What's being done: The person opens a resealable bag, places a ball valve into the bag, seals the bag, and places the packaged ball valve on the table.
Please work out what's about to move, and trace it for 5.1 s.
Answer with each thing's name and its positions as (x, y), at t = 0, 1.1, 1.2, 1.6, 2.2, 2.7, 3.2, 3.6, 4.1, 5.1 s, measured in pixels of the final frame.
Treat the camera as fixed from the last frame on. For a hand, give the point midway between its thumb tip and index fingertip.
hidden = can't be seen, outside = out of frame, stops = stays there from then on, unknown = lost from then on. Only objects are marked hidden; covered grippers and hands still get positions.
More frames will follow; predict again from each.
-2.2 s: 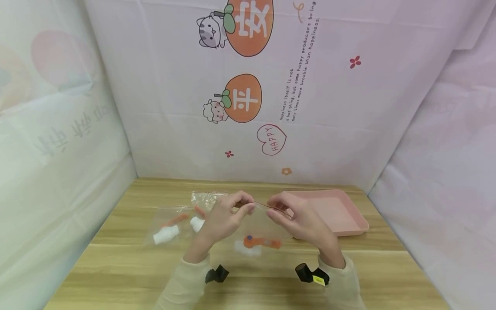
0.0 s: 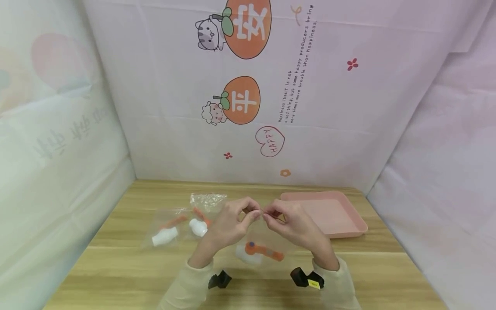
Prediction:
clear resealable bag containing a white ball valve with orange handle: (260, 243) (255, 239) (254, 240) (251, 239) (248, 238) (246, 239) (245, 238) (244, 236) (242, 230) (239, 228)
left hand: (266, 214) (260, 210) (259, 210) (256, 208) (252, 207) (251, 208) (249, 207) (246, 205) (241, 200) (237, 197)

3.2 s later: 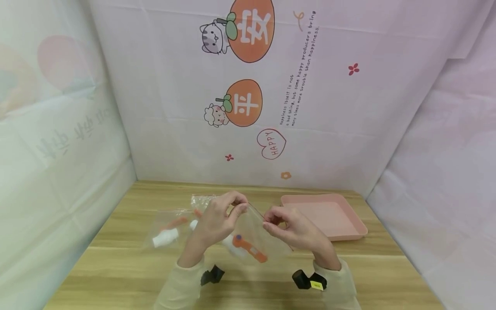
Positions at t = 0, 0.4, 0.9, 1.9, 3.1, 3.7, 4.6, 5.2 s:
clear resealable bag containing a white ball valve with orange handle: (248, 239) (246, 237) (245, 231) (242, 229) (242, 227) (242, 227) (245, 225) (250, 226)
left hand: (252, 208) (249, 206) (244, 201) (240, 198) (235, 194) stops
right hand: (269, 227) (269, 227) (270, 226) (273, 225) (275, 223) (278, 222) (287, 221) (290, 210)

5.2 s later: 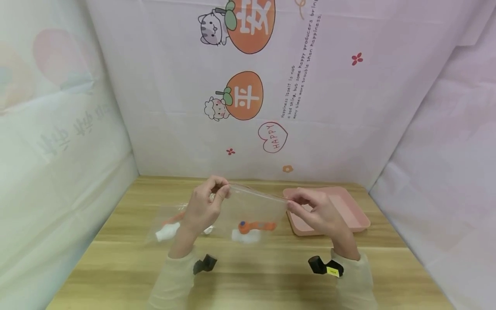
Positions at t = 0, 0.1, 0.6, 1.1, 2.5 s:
clear resealable bag containing a white ball valve with orange handle: (252, 220) (254, 220) (254, 231) (258, 241) (251, 222)
left hand: (234, 189) (234, 191) (233, 207) (238, 218) (235, 194)
right hand: (291, 205) (292, 203) (288, 209) (292, 221) (274, 195)

